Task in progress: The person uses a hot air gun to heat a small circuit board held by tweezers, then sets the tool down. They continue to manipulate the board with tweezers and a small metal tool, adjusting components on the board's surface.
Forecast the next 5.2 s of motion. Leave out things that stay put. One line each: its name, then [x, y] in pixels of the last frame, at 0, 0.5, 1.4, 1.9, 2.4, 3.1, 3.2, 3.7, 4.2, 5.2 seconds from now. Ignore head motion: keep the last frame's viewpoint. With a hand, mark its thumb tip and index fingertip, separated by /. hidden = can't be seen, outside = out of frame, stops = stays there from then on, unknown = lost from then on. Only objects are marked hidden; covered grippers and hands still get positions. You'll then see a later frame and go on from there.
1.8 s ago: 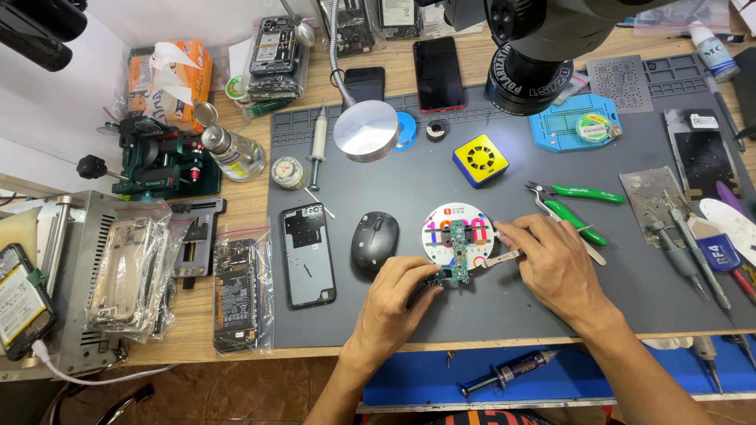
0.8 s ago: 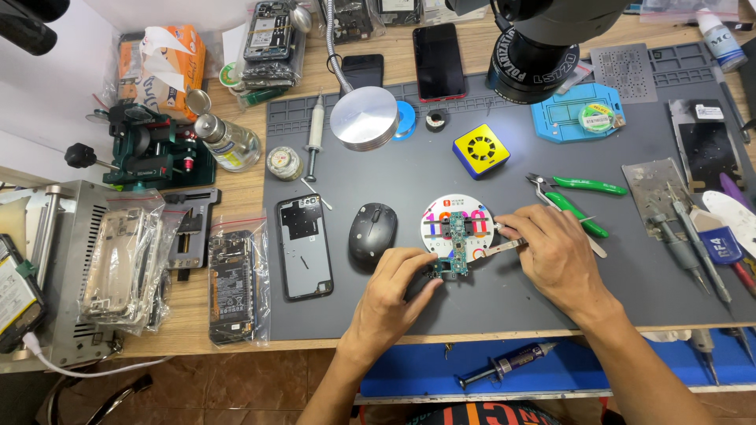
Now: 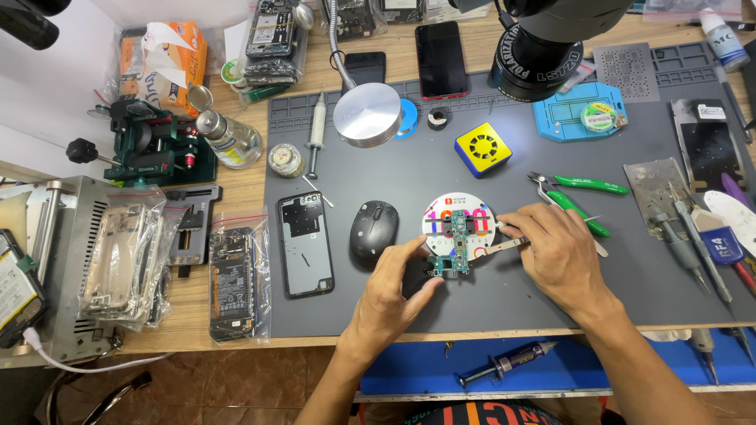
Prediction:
left hand: [437, 280]/[423, 239] [410, 262]/[415, 239] [374, 255]/[378, 244] [378, 256]/[385, 248] [377, 255]/[386, 246] [382, 256]/[391, 247] [382, 256]/[391, 247] [383, 255]/[391, 247] [388, 257]/[395, 248] [413, 265]/[414, 245]
right hand: [529, 229]/[504, 222] [507, 226]/[506, 221] [525, 225]/[506, 222] [536, 232]/[504, 219] [528, 226]/[504, 220] [526, 225]/[506, 221] [526, 226]/[505, 222] [526, 226]/[505, 222] [526, 226]/[505, 222] [507, 227]/[506, 221]

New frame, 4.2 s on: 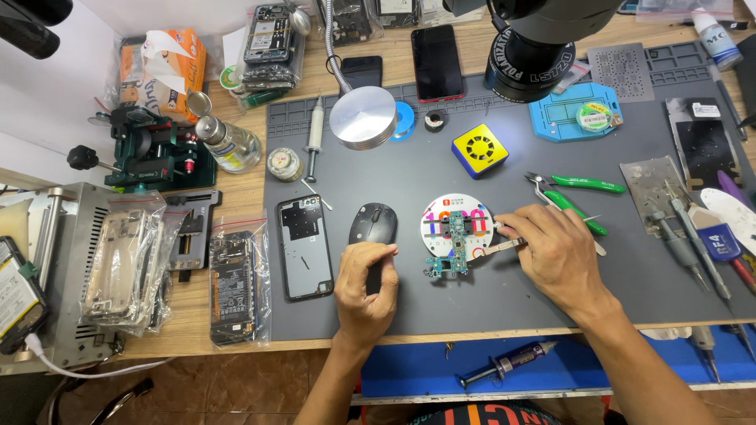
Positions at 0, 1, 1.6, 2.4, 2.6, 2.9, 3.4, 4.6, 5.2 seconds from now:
silver metal tweezers with perforated handle: [537, 236] [538, 237] [532, 248] [530, 247] [530, 248] [530, 247] [522, 274] [548, 262] [548, 255]
left hand: [387, 259]/[393, 250] [412, 267]/[412, 247] [433, 278]/[429, 256] [439, 276]/[449, 258] [439, 276]/[448, 257] [439, 276]/[449, 257] [438, 274]/[448, 257] [336, 260]/[343, 248] [378, 294]/[381, 282]
right hand: [524, 227]/[503, 223] [505, 227]/[504, 222] [486, 251]/[488, 223] [486, 252]/[486, 224] [485, 252]/[487, 224] [486, 252]/[486, 223] [475, 281]/[464, 263] [506, 238]/[532, 261] [505, 239]/[527, 235]

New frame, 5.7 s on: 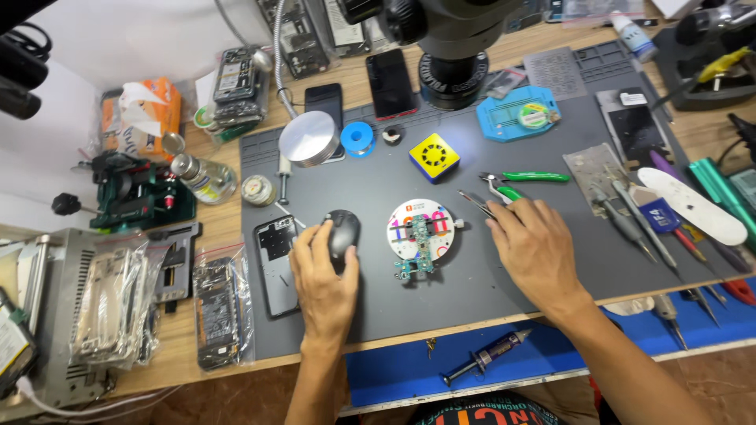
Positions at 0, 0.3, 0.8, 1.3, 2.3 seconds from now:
silver metal tweezers with perforated handle: [501, 220] [499, 219] [507, 222] [498, 221] [544, 194]
left hand: [350, 249]/[327, 224] [355, 252]/[350, 234] [381, 259]/[383, 244] [342, 271]/[344, 259] [357, 267]/[362, 258]
right hand: [494, 223]/[491, 206] [505, 209]/[510, 210] [625, 202]/[625, 191] [499, 224]/[501, 223] [536, 204]/[543, 185]

